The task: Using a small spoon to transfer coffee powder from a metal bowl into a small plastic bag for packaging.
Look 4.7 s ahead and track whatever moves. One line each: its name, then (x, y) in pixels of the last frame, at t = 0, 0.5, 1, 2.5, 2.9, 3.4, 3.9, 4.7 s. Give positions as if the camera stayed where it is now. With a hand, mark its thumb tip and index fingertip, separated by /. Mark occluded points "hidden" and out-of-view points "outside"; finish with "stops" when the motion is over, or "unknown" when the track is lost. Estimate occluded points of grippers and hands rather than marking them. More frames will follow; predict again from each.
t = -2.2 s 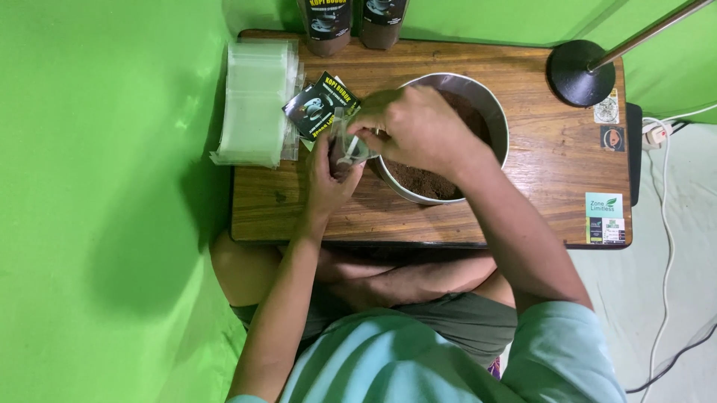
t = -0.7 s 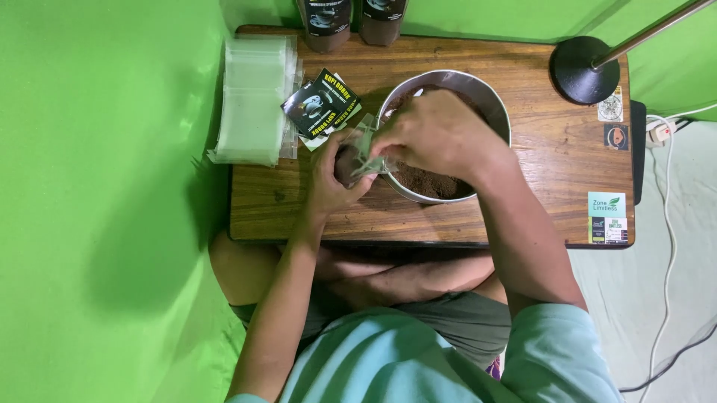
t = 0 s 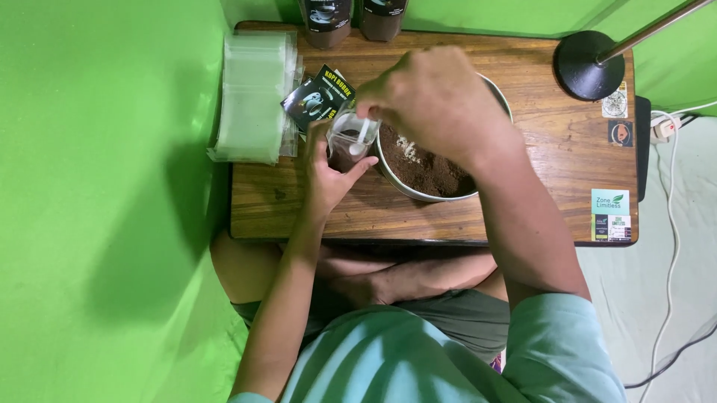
clear plastic coffee pouch with black label: (350, 142) (350, 150) (350, 148) (330, 73) (332, 77) (306, 78) (303, 77) (321, 79)
small white plastic spoon: (362, 134) (360, 143) (350, 138) (438, 136) (437, 140) (439, 148) stops
left hand: (378, 160)/(337, 122) (370, 162)/(349, 126) (368, 161)/(351, 130) (339, 100)/(361, 92) (367, 116)/(372, 111) (349, 102)/(349, 80) (372, 126)/(353, 98) (374, 133)/(362, 95)
right hand: (374, 88)/(368, 101) (368, 116)/(372, 123) (356, 110)/(349, 116) (463, 121)/(457, 117) (460, 123)/(453, 119) (460, 126)/(453, 127) (456, 130)/(451, 130) (457, 121)/(447, 117)

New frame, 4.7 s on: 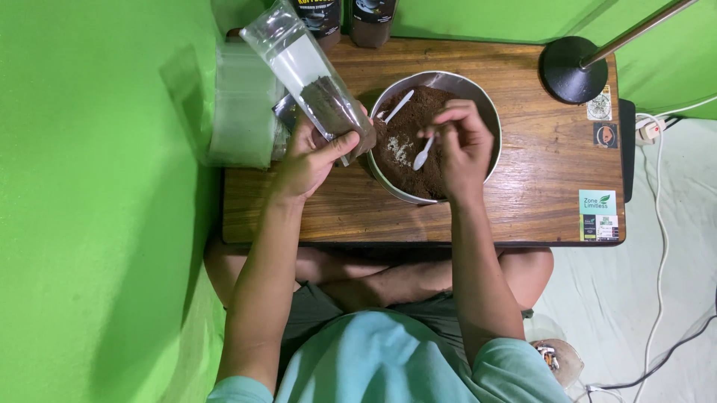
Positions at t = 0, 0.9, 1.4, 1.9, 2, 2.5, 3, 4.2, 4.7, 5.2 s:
clear plastic coffee pouch with black label: (308, 83) (319, 92) (316, 91) (312, 82) (314, 83) (314, 80) (334, 136) (346, 139) (344, 147) (348, 154)
small white plastic spoon: (425, 151) (397, 197) (394, 192) (382, 203) (383, 202) (397, 169) (423, 109) (346, 133) (344, 140) (352, 152)
left hand: (362, 136)/(349, 98) (383, 141)/(372, 125) (382, 147)/(386, 122) (377, 132)/(376, 110) (379, 136)/(379, 115) (362, 135)/(354, 122) (360, 170)/(347, 120) (367, 167)/(338, 131) (356, 159)/(332, 128) (361, 164)/(336, 135)
right hand: (445, 123)/(435, 119) (374, 143)/(366, 139) (387, 136)/(371, 141) (364, 149)/(363, 135) (365, 147)/(366, 140) (428, 126)/(412, 114) (473, 55)/(452, 58) (378, 122)/(363, 131) (369, 100)/(363, 103) (397, 129)/(382, 136)

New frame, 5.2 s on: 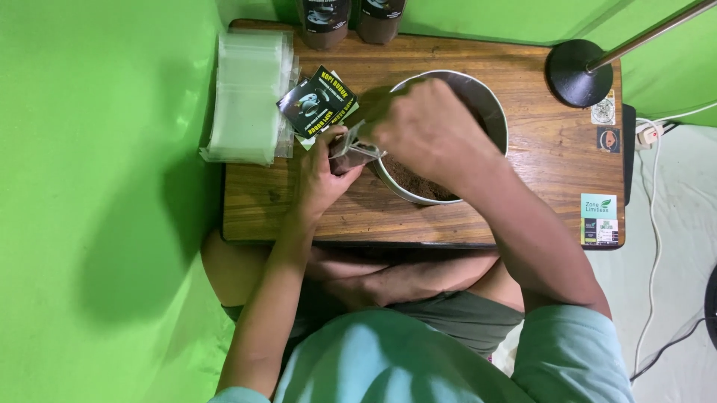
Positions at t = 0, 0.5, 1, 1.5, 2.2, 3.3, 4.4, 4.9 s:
right hand: (408, 127)/(392, 132) (411, 119)/(416, 132) (403, 116)/(402, 129) (384, 115)/(363, 122) (405, 94)/(393, 104) (403, 121)/(400, 126) (373, 102)/(355, 114) (405, 120)/(384, 127)

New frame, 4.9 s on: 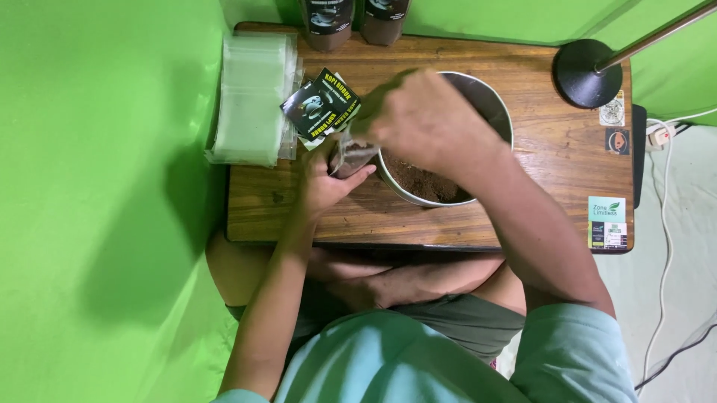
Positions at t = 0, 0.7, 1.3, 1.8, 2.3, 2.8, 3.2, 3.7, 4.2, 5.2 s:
clear plastic coffee pouch with black label: (352, 154) (351, 152) (349, 150) (354, 135) (367, 146) (371, 147) (379, 150) (380, 146) (387, 142) (382, 144)
small white plastic spoon: (352, 143) (354, 146) (352, 135) (454, 142) (433, 131) (451, 128) (459, 129) (430, 135) (428, 132) (427, 144)
left hand: (373, 172)/(353, 139) (368, 166)/(351, 134) (367, 160)/(355, 136) (367, 155)/(353, 128) (370, 160)/(362, 129) (379, 163)/(363, 126) (390, 178)/(368, 126) (389, 175)/(369, 125) (395, 172)/(374, 128) (395, 176)/(369, 128)
right hand: (405, 124)/(384, 131) (393, 120)/(362, 126) (382, 114)/(359, 116) (493, 144)/(477, 136) (455, 138)/(449, 133) (475, 131)/(468, 123) (492, 130)/(493, 123) (472, 139)/(461, 134) (472, 138)/(454, 136) (456, 144)/(445, 140)

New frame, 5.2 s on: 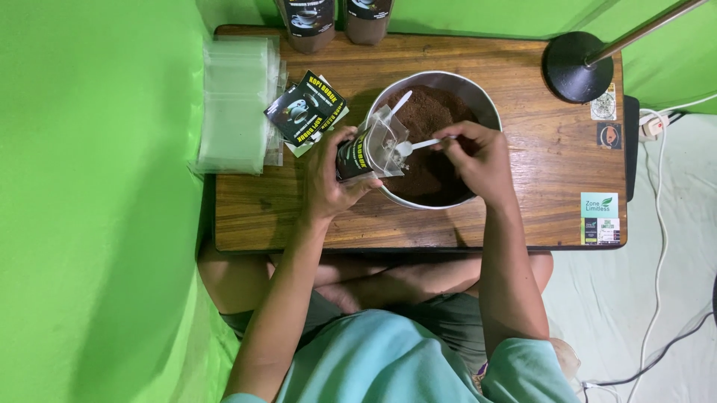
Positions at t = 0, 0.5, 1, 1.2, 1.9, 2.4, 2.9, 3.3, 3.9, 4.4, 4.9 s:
small white plastic spoon: (417, 146) (422, 136) (431, 132) (406, 138) (419, 140) (423, 133) (438, 121) (416, 134) (438, 122) (408, 143) (441, 120)
right hand: (447, 145)/(435, 141) (469, 137)/(453, 132) (477, 130)/(459, 127) (439, 140)/(423, 136) (448, 135)/(433, 134) (454, 130)/(441, 124) (478, 110)/(460, 110) (463, 128)/(443, 127) (488, 120)/(466, 118) (435, 140)/(421, 138) (479, 118)/(467, 113)

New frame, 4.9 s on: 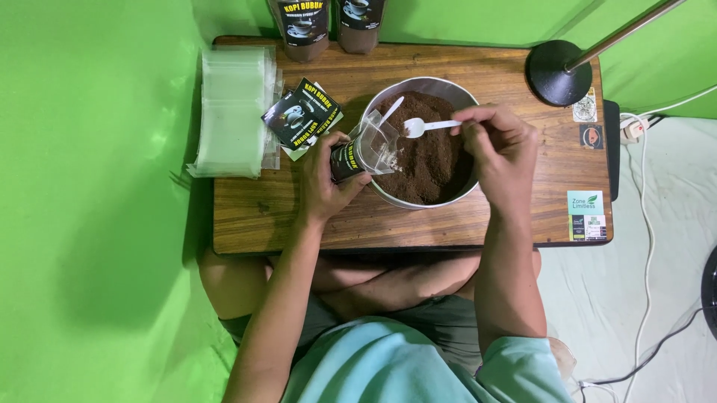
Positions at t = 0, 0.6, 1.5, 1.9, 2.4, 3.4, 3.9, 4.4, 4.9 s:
small white plastic spoon: (430, 125) (419, 125) (427, 140) (416, 137) (414, 137) (420, 141) (417, 136) (420, 135) (411, 135)
right hand: (466, 123)/(455, 118) (467, 128)/(448, 123) (460, 136)/(445, 133) (457, 136)/(439, 133) (463, 138)/(442, 132) (453, 142)/(438, 136) (458, 140)/(440, 133) (465, 137)/(445, 130) (460, 139)/(440, 133)

